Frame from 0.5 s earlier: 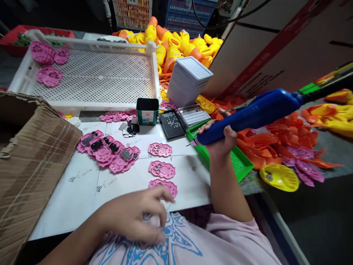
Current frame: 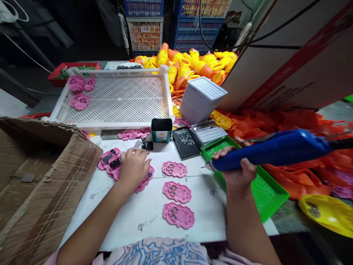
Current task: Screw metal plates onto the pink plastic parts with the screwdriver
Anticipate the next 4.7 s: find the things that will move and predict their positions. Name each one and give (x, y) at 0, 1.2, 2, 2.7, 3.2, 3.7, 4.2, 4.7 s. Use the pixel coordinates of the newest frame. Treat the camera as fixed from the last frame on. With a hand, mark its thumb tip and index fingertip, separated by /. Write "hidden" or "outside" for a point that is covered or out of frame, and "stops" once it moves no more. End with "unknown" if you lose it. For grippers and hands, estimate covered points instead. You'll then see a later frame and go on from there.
blue electric screwdriver: (268, 151) (270, 149) (273, 151) (275, 149) (276, 149) (267, 152) (254, 153) (258, 155)
dark metal plate: hidden (162, 162) (171, 165) (173, 163) (176, 162) stops
left hand: (149, 159)/(150, 154) (166, 167)/(165, 155) (178, 167)/(165, 166) (177, 166)/(172, 161) (176, 163)/(178, 161) (175, 162)/(176, 161) (175, 162)/(176, 156) (177, 162)/(176, 164)
right hand: (242, 157)/(232, 146) (242, 159)/(234, 145) (242, 161)/(239, 145) (241, 160)/(237, 143) (242, 160)/(233, 143) (243, 161)/(235, 146) (242, 161)/(233, 142) (241, 162)/(233, 149)

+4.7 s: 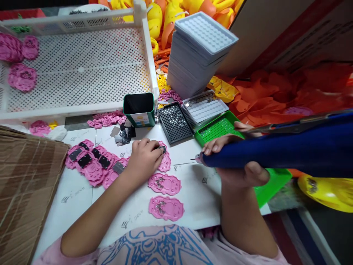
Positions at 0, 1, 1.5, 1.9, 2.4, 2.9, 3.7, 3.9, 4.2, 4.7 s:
blue electric screwdriver: (281, 152) (266, 69) (254, 73) (252, 75) (207, 126) (196, 132) (185, 141) (206, 129) (243, 84) (234, 85)
left hand: (162, 153)/(162, 154) (159, 152)/(163, 153) (160, 154)/(165, 153) (160, 153)/(165, 153) (161, 153)/(166, 154) (162, 154)/(166, 155) (163, 154)/(168, 156) (163, 155)/(167, 154) (166, 155)/(164, 144) (168, 155)/(164, 148)
right hand: (249, 163)/(236, 139) (228, 85)/(225, 75) (219, 92)/(219, 80) (221, 90)/(218, 80) (209, 136)/(188, 124) (194, 139)/(182, 122) (188, 155)/(174, 143) (223, 129)/(201, 110) (239, 84)/(220, 69) (219, 90)/(216, 76)

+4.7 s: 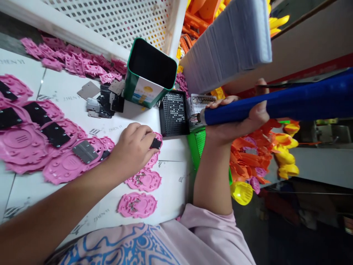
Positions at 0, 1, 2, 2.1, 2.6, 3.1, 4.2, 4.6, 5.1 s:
blue electric screwdriver: (279, 105) (257, 140) (226, 150) (232, 150) (308, 99) (302, 98) (246, 148) (243, 153) (302, 106)
dark metal plate: (156, 144) (158, 146) (159, 146) (160, 145) (157, 147) (159, 151) stops
left hand: (157, 148)/(155, 139) (157, 150)/(156, 140) (156, 146)/(154, 144) (155, 147)/(154, 143) (158, 158)/(154, 142) (151, 158)/(164, 144) (157, 157)/(154, 145) (155, 155)/(154, 145) (157, 159)/(156, 144)
right hand: (262, 103)/(260, 84) (273, 149)/(244, 128) (222, 163)/(194, 148) (225, 165)/(194, 147) (268, 100)/(259, 76) (256, 102)/(251, 80) (246, 153)/(230, 126) (223, 164)/(189, 147) (273, 107)/(265, 80)

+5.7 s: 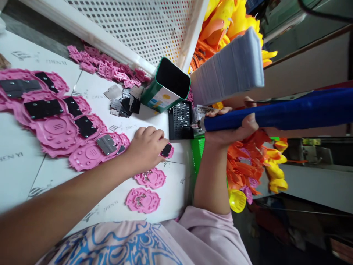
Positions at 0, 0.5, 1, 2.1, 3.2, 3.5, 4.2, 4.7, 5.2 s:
blue electric screwdriver: (279, 115) (289, 139) (264, 155) (262, 182) (292, 197) (296, 198) (295, 187) (312, 193) (307, 211)
pink plastic part: (167, 151) (166, 150) (167, 151) (155, 154) (77, 146) stops
dark metal plate: (166, 150) (166, 149) (166, 151) (155, 152) (91, 138) stops
dark metal plate: hidden hidden hidden hidden hidden hidden (149, 179) (155, 180) (147, 171)
left hand: (164, 158)/(165, 145) (164, 158)/(164, 142) (165, 157)/(164, 145) (155, 165)/(150, 144) (131, 109)/(127, 94) (136, 115)/(133, 99) (148, 190)/(150, 169) (150, 186)/(157, 171) (144, 185)/(144, 163)
right hand: (252, 115)/(245, 103) (285, 139)/(272, 113) (253, 160)/(237, 136) (273, 187)/(270, 154) (271, 199)/(260, 166) (269, 198)/(260, 166) (265, 187)/(258, 156) (269, 195)/(263, 156) (281, 207)/(267, 178)

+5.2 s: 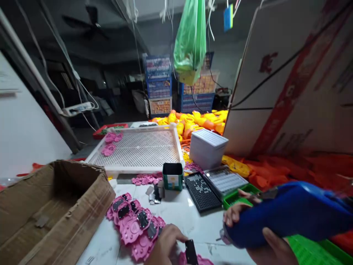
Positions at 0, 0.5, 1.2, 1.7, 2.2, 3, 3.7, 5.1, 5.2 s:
blue electric screwdriver: (287, 216) (268, 213) (262, 213) (254, 213) (268, 211) (244, 153) (238, 150) (219, 187) (219, 186)
pink plastic part: (196, 261) (196, 261) (196, 261) (196, 261) outside (212, 230) (213, 227) stops
dark metal plate: (191, 252) (193, 256) (195, 260) (196, 261) (195, 259) (204, 223) stops
left hand: outside/(186, 242) outside/(192, 247) outside/(197, 252) outside/(200, 263) outside (207, 231)/(212, 233) (206, 229)/(211, 228) (208, 229)/(211, 231) (208, 229)/(211, 231)
right hand: (258, 218)/(243, 201) (253, 219)/(240, 200) (259, 224)/(241, 199) (258, 223)/(237, 192) (264, 227)/(242, 197) (230, 157)/(226, 154) (224, 159)/(222, 158) (231, 185)/(218, 176) (230, 185)/(218, 177)

